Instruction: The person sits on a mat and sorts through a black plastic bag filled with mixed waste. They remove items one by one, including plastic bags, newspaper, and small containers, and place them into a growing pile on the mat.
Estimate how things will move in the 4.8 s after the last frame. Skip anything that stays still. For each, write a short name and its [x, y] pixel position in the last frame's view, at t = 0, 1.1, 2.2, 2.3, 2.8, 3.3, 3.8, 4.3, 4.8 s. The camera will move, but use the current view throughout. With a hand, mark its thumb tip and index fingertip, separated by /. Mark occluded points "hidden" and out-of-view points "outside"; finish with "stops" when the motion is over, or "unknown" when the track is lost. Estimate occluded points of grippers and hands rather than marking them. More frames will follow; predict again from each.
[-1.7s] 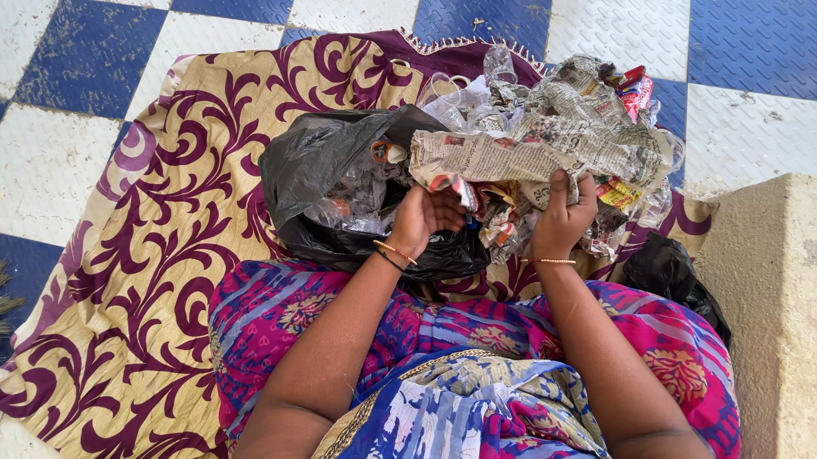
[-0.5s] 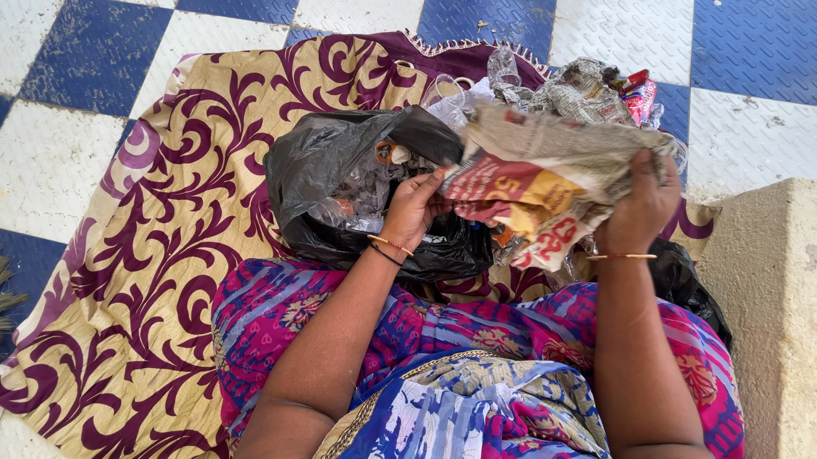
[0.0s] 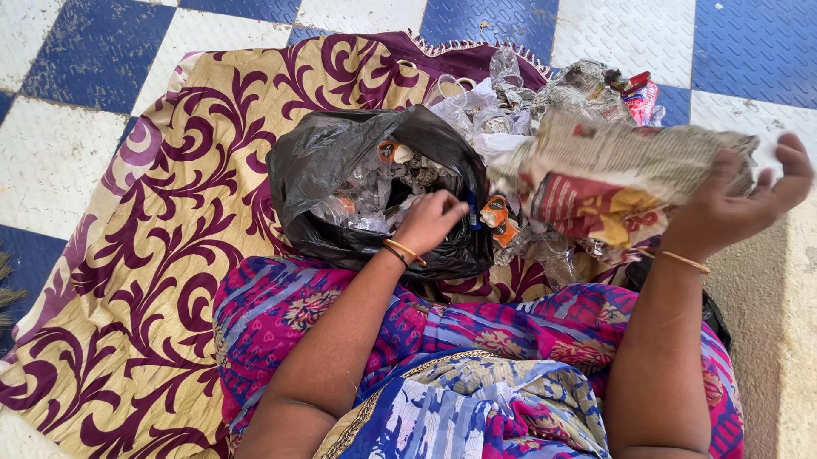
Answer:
printed newspaper sheet: [619, 172] [623, 150] [634, 209] [630, 227] stops
crumpled white paper sheet: hidden [413, 201] [429, 203] [431, 201] [448, 197] [468, 210] [455, 198] [461, 194] [463, 235]
left hand: [464, 208]/[453, 210] [458, 249]/[448, 224] [418, 202]/[423, 193] [423, 197]/[429, 189] [439, 174]/[435, 176] [461, 187]/[455, 190] [422, 166]/[435, 168] [408, 158]/[422, 155] [451, 179]/[454, 174]
right hand: [732, 146]/[773, 154] [596, 205]/[600, 176] [550, 187]/[558, 170] [535, 186]/[541, 175] [466, 218]/[472, 180] [470, 219]/[465, 203] [478, 225]/[473, 193] [510, 199]/[503, 196] [482, 239]/[462, 220]

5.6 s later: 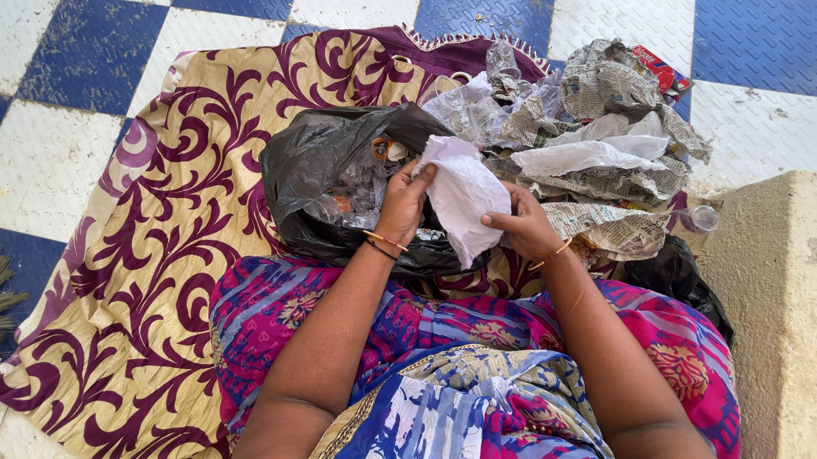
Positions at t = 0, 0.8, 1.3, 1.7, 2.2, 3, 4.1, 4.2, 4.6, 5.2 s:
crumpled white paper sheet: [463, 195] [449, 184] [550, 130] [532, 136] [510, 124] stops
crumpled lined white paper: hidden hidden hidden hidden [433, 184] [471, 199] [489, 195] [490, 195] [471, 187] [482, 174]
left hand: [431, 169]/[440, 163] [390, 150]/[390, 144] [434, 205]/[426, 197] [406, 221]/[405, 208] [431, 186]/[433, 180] [463, 200]/[471, 205] [484, 217]/[478, 210] [484, 218]/[474, 218] [479, 216]/[464, 198] [469, 198]/[464, 196]
right hand: [484, 219]/[475, 190] [496, 199]/[497, 181] [578, 161]/[593, 147] [519, 175]/[548, 157] [542, 167]/[575, 147] [488, 189]/[487, 188] [509, 175]/[505, 180] [511, 174]/[507, 179] [488, 190]/[494, 179] [501, 181]/[499, 181]

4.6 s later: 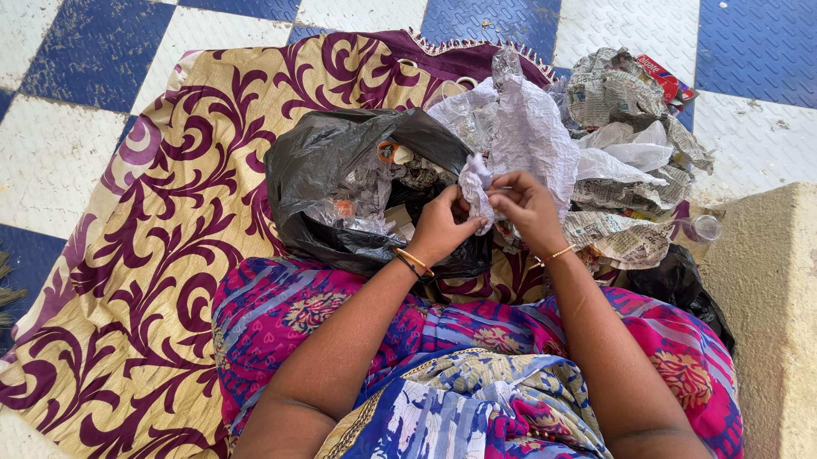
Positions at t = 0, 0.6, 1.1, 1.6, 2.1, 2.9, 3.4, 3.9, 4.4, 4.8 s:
crumpled lined white paper: [476, 191] [487, 179] [487, 166] [466, 194] [487, 198] [518, 205] [544, 183] [557, 151] [553, 160] [525, 144]
left hand: [484, 220]/[469, 203] [474, 202]/[469, 200] [443, 183]/[443, 179] [443, 175]/[440, 179] [481, 202]/[453, 186] [481, 233]/[482, 221] [452, 183]/[444, 181] [447, 181]/[455, 162] [432, 193]/[441, 182] [455, 213]/[455, 205]
right hand: [493, 195]/[499, 184] [506, 186]/[504, 186] [534, 175]/[525, 167] [505, 191]/[503, 170] [508, 184]/[504, 178] [580, 159]/[574, 160] [636, 151]/[627, 157] [639, 154]/[647, 150] [617, 172]/[663, 140] [515, 186]/[528, 154]

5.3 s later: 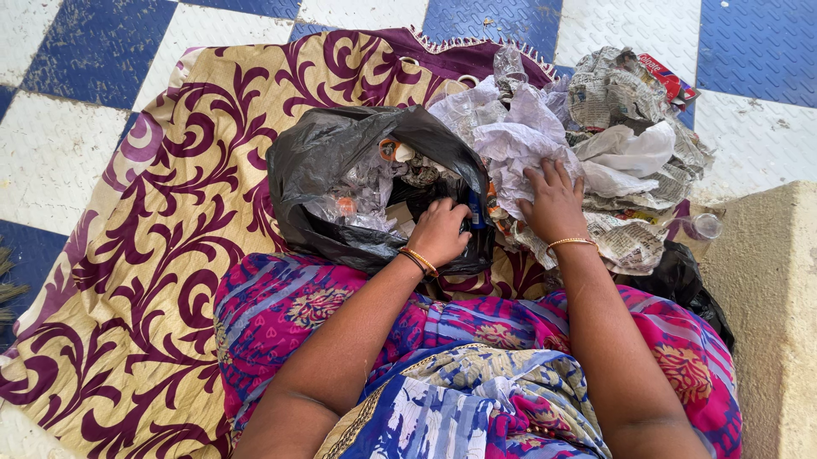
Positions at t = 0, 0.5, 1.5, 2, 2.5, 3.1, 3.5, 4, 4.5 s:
small blue bottle: [475, 208] [475, 208] [483, 206] [470, 194] [476, 186] [475, 189] [516, 155] [588, 138] [590, 136]
left hand: [469, 235]/[468, 216] [466, 238]/[461, 214] [475, 215]/[456, 202] [466, 187]/[467, 182] [466, 188]/[464, 174] [466, 188]/[463, 175] [473, 196]/[478, 199] [467, 273]/[462, 262] [450, 241]/[464, 225]
right hand: [520, 201]/[528, 169] [478, 223]/[471, 212] [478, 229]/[478, 209] [481, 215]/[488, 203] [491, 196]/[492, 175] [486, 202]/[490, 183] [526, 169]/[536, 147] [593, 158]/[597, 141] [542, 167]/[534, 168]

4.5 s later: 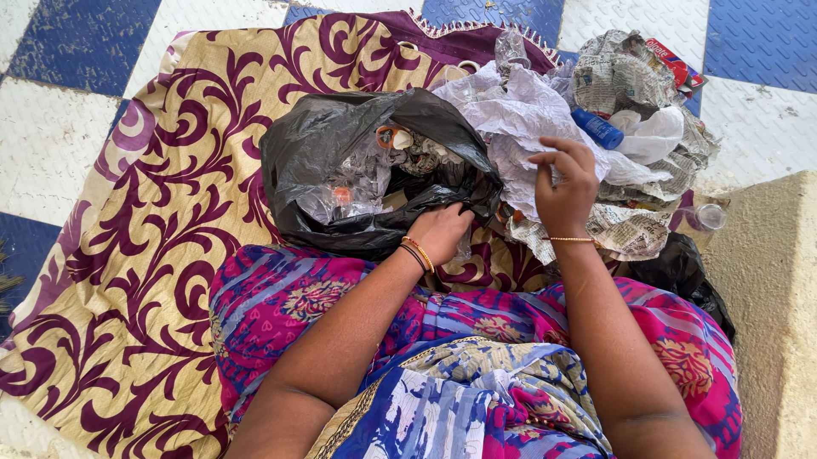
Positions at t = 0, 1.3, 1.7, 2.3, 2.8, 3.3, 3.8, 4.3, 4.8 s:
black plastic bag: [379, 173] [395, 186] [397, 184] [381, 176] stops
clear plastic wrapper: hidden hidden hidden [432, 172] [459, 186] [463, 180] [464, 183] [480, 186] [485, 182]
left hand: [450, 236]/[465, 219] [433, 180]/[428, 162] [366, 165]/[361, 149] [404, 141]/[415, 151] [439, 166]/[456, 178] [448, 167]/[464, 169] [455, 171]/[458, 160] [485, 215]/[483, 166] [488, 218]/[483, 165]
right hand: [544, 161]/[536, 161] [514, 176]/[523, 149] [514, 173]/[524, 147] [482, 189]/[488, 171] [472, 208]/[470, 187] [481, 189]/[475, 188] [481, 197]/[472, 197] [508, 170]/[490, 174] [524, 165]/[505, 169]

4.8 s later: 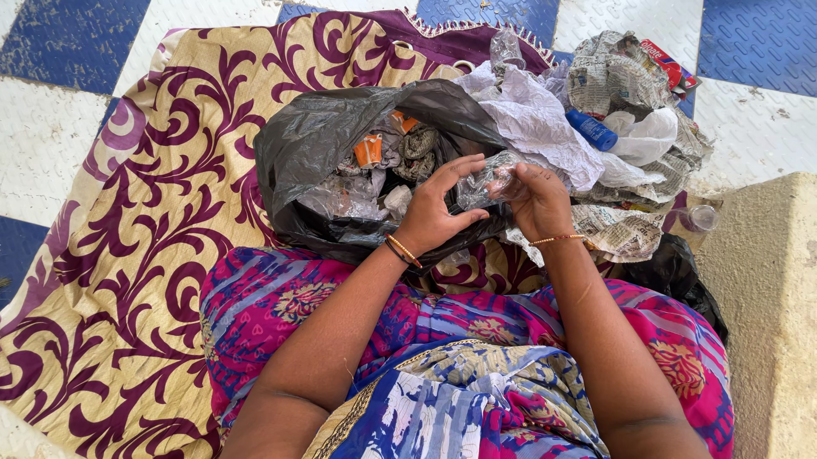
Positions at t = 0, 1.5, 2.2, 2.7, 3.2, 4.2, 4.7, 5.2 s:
clear plastic wrapper: [486, 181] [522, 132] [545, 125] stops
orange paper cup: [368, 150] hidden [377, 151] [382, 162] [443, 160] [471, 175] stops
left hand: [488, 217]/[483, 164] [400, 157]/[394, 142] [381, 167]/[370, 134] [383, 175]/[373, 159] [422, 158]/[434, 147] [460, 188]/[459, 168] [467, 187]/[461, 167] [468, 185]/[462, 164]
right hand: [523, 165]/[504, 169] [541, 153]/[556, 144] [581, 151]/[605, 130] [543, 160]/[541, 160] [491, 181]/[493, 160] [483, 187]/[489, 160] [496, 180]/[497, 161] [505, 178]/[502, 163]

